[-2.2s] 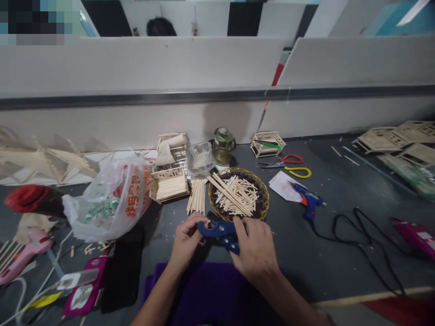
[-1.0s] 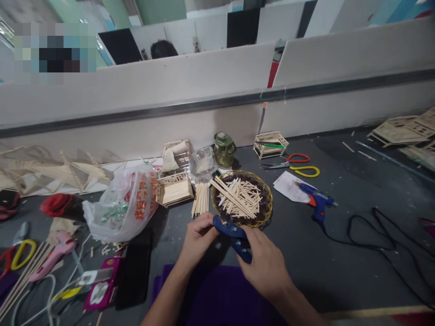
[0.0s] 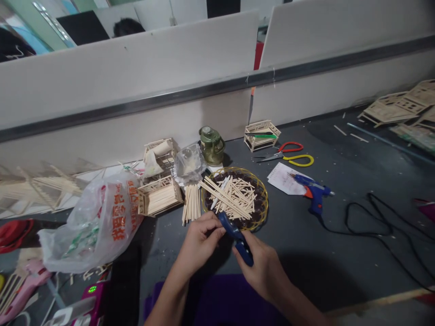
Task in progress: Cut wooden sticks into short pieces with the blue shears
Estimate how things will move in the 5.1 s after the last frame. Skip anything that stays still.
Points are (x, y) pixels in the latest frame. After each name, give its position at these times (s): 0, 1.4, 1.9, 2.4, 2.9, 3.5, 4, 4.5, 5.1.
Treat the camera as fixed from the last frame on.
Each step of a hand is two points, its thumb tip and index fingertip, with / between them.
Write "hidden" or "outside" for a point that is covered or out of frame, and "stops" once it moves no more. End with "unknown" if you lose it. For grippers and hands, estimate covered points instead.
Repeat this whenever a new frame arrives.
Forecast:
left hand: (227, 230)/(230, 238) (217, 225)/(220, 220) (218, 238)/(221, 239) (223, 239)/(225, 240) (224, 231)/(224, 234) (224, 229)/(225, 227) (220, 235)/(221, 233) (222, 243)/(223, 246) (225, 235)/(225, 238)
right hand: (240, 249)/(236, 238) (238, 252)/(235, 236) (234, 253)/(232, 233) (235, 254)/(233, 236) (238, 250)/(235, 243) (237, 247)/(234, 241) (236, 255)/(233, 233) (235, 256)/(233, 235) (239, 252)/(235, 241)

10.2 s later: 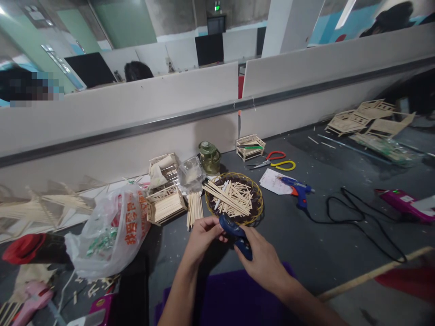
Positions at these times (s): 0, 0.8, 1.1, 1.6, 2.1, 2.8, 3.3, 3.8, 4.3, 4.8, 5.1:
blue shears: (236, 235) (237, 234) (237, 233) (237, 230) (236, 229) (243, 229) (247, 224) (245, 226) (241, 235) (239, 235) (236, 233)
short wooden stick piece: hidden hidden hidden hidden hidden (225, 215) (219, 215) (217, 210) (218, 210) (220, 214) (220, 218)
left hand: (226, 226)/(226, 232) (225, 222)/(226, 231) (226, 220)/(226, 232) (227, 217)/(228, 228) (226, 216)/(229, 226) (226, 217)/(227, 219) (219, 217)/(216, 217) (218, 218)/(217, 211) (218, 217)/(219, 209) (223, 219)/(225, 211) (228, 222)/(229, 218)
right hand: (240, 247)/(235, 231) (238, 246)/(233, 238) (239, 245)/(233, 236) (239, 241)/(238, 243) (240, 241)/(237, 240) (238, 238)/(237, 240) (245, 237)/(235, 230) (242, 243)/(235, 231) (246, 255)/(234, 246) (243, 254)/(229, 243) (242, 253)/(228, 241)

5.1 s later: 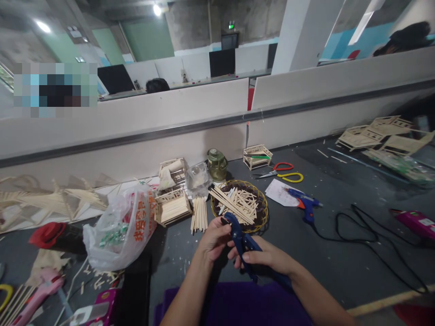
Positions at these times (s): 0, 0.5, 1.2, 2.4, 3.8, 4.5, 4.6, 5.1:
blue shears: (240, 239) (240, 239) (240, 239) (240, 241) (235, 231) (263, 215) (257, 215) (197, 200)
left hand: (232, 227)/(233, 224) (234, 230)/(235, 227) (235, 233)/(235, 228) (235, 234)/(234, 229) (228, 216)/(228, 215) (230, 204)/(230, 205) (232, 205)/(235, 205) (195, 193)/(201, 191)
right hand: (245, 259)/(231, 246) (243, 257)/(234, 249) (241, 257)/(235, 251) (241, 258)/(233, 252) (232, 243)/(228, 245) (255, 227)/(250, 221) (249, 225)/(248, 212) (256, 178)/(254, 173)

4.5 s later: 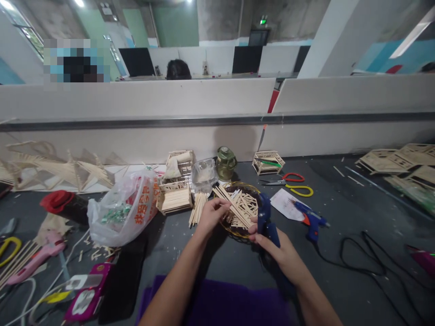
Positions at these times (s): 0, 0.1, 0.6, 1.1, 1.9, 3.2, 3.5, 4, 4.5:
blue shears: (266, 223) (260, 222) (201, 195) (188, 191) (188, 192) (206, 215) (231, 233) (338, 255) (372, 261)
left hand: (234, 205)/(233, 206) (236, 207)/(238, 207) (200, 187)/(206, 186) (185, 186)/(192, 181) (184, 187)/(192, 184) (212, 211)/(213, 210) (252, 235)/(246, 224) (269, 310)/(262, 286) (272, 295)/(261, 290)
right hand: (256, 234)/(251, 226) (250, 230)/(250, 217) (266, 184)/(264, 178) (255, 189)/(255, 191) (267, 195)/(262, 188) (215, 260)/(227, 216) (230, 260)/(252, 221) (309, 258)/(311, 238) (353, 263)/(332, 229)

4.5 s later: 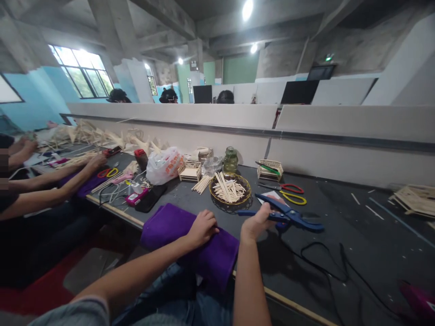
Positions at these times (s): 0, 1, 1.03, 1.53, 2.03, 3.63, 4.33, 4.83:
blue shears: (281, 212) (260, 168) (259, 167) (245, 174) (247, 176) (207, 197) (206, 202) (202, 199)
bunch of long wooden sticks: (223, 187) (223, 187) (223, 187) (222, 183) (221, 180) (200, 162) (201, 166) (210, 157)
left hand: (222, 232)/(217, 231) (212, 187)/(216, 185) (214, 182)/(218, 181) (225, 185)/(225, 184) (226, 183)/(224, 180) (205, 160)/(204, 164) (207, 159)/(209, 161) (208, 153)/(213, 150)
right hand: (265, 206)/(267, 192) (263, 172)/(259, 166) (262, 171)/(256, 167) (241, 175)/(245, 181) (245, 174)/(247, 180) (205, 208)/(211, 198) (204, 213)/(211, 203) (203, 180)/(204, 176)

